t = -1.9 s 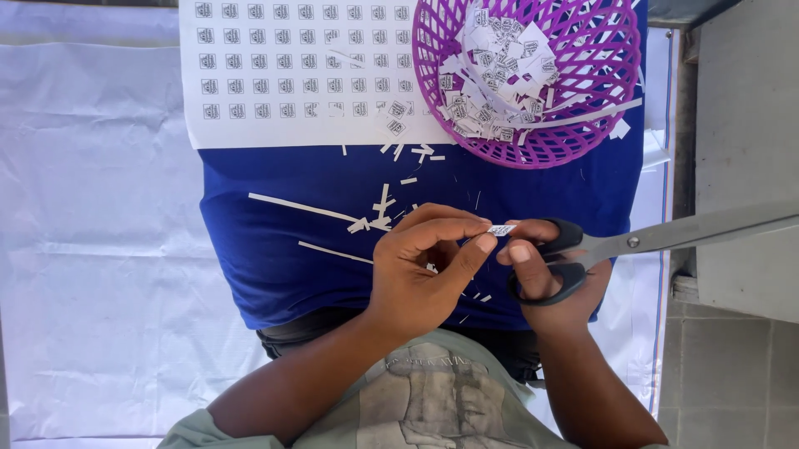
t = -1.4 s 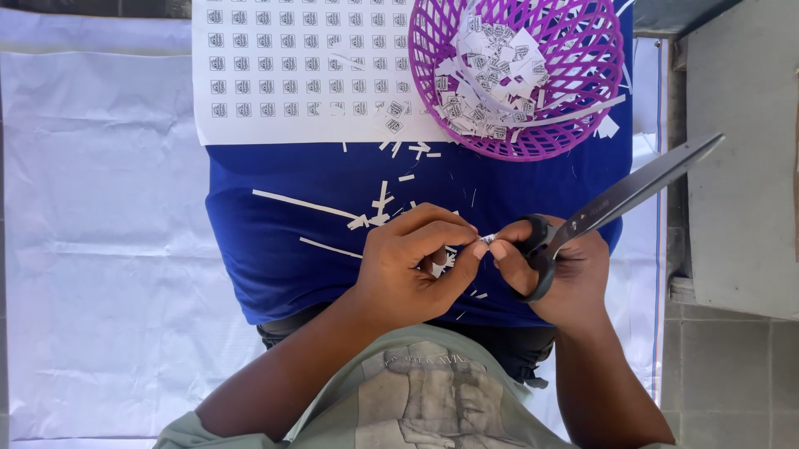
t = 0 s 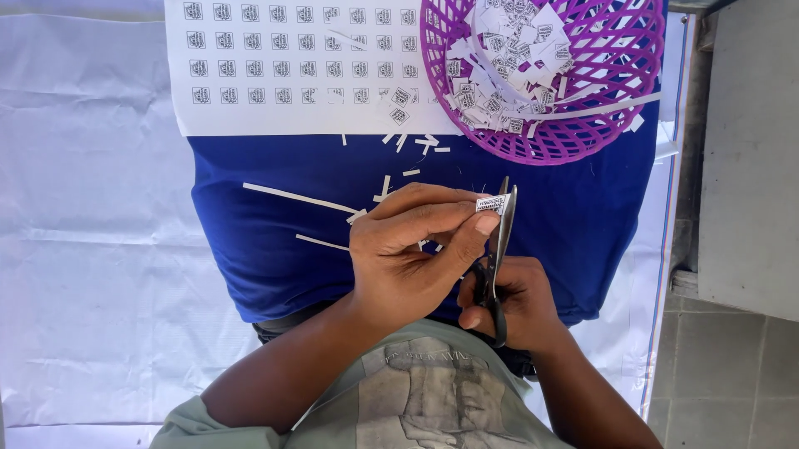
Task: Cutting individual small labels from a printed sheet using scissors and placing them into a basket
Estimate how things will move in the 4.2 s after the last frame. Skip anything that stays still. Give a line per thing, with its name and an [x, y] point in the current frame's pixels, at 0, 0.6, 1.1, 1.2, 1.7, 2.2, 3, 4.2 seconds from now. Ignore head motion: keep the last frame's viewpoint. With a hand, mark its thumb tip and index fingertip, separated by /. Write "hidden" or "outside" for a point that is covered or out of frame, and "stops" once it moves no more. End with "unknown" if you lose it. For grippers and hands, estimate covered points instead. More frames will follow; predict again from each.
black-handled scissors: [496, 259] [497, 257] [575, 232] [571, 231] [541, 254] [543, 251] [538, 255] [532, 247]
small printed paper label: [489, 205] [481, 208] [424, 191] [472, 135] hidden hidden hidden hidden
left hand: [487, 221]/[482, 208] [479, 225]/[476, 210] [423, 201]/[411, 198] [470, 139]/[454, 149] [429, 229]/[434, 220] [402, 254]/[405, 243] [453, 226]/[458, 210] [370, 98]/[381, 87]
right hand: [456, 321]/[462, 307] [458, 318]/[463, 307] [513, 244]/[514, 254] [512, 236]/[516, 243] [484, 237]/[504, 259] [490, 228]/[505, 261] [493, 236]/[500, 249] [494, 229]/[508, 249]

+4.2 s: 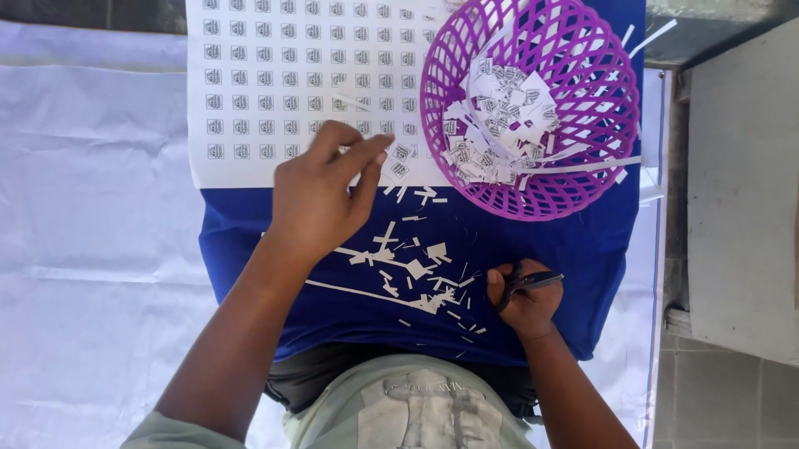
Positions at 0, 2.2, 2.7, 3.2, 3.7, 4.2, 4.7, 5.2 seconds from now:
black-handled scissors: [524, 283] hidden hidden [712, 438] [500, 319] [499, 313] [504, 314] [508, 314]
small printed paper label: hidden hidden [379, 111] [395, 168] [475, 246] [486, 248] [494, 251] [498, 253]
left hand: [373, 152]/[383, 143] [397, 136]/[398, 120] [373, 118]/[372, 109] [396, 194]/[391, 162] [467, 273]/[459, 247] [477, 272]/[467, 246] [485, 276]/[478, 249] [484, 275]/[467, 256]

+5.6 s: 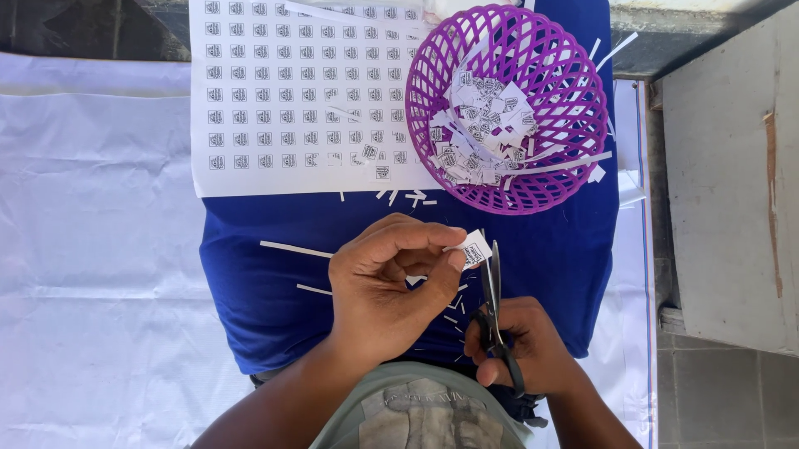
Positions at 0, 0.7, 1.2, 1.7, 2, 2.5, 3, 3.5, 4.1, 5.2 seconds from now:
black-handled scissors: [493, 318] [493, 320] [493, 319] [518, 301] [590, 282] [589, 284] [485, 311] [487, 313] [515, 300] [473, 300]
small printed paper label: [472, 249] [467, 264] [468, 267] [482, 265] [483, 293] [482, 270] [460, 244] [469, 256] [456, 256] [456, 254]
left hand: [460, 264]/[456, 240] [456, 273]/[424, 225] [458, 276]/[423, 233] [466, 273]/[466, 259] [476, 291]/[494, 277] [469, 285]/[470, 275] [455, 263]/[447, 256] [463, 272]/[456, 266] [456, 275]/[450, 262] [443, 263]/[440, 257]
right hand: [481, 383]/[474, 358] [486, 388]/[486, 367] [483, 387]/[486, 367] [482, 358]/[481, 342] [489, 304]/[495, 286] [481, 304]/[489, 294] [466, 384]/[468, 350] [471, 382]/[473, 357] [472, 355]/[476, 341] [452, 370]/[455, 341]

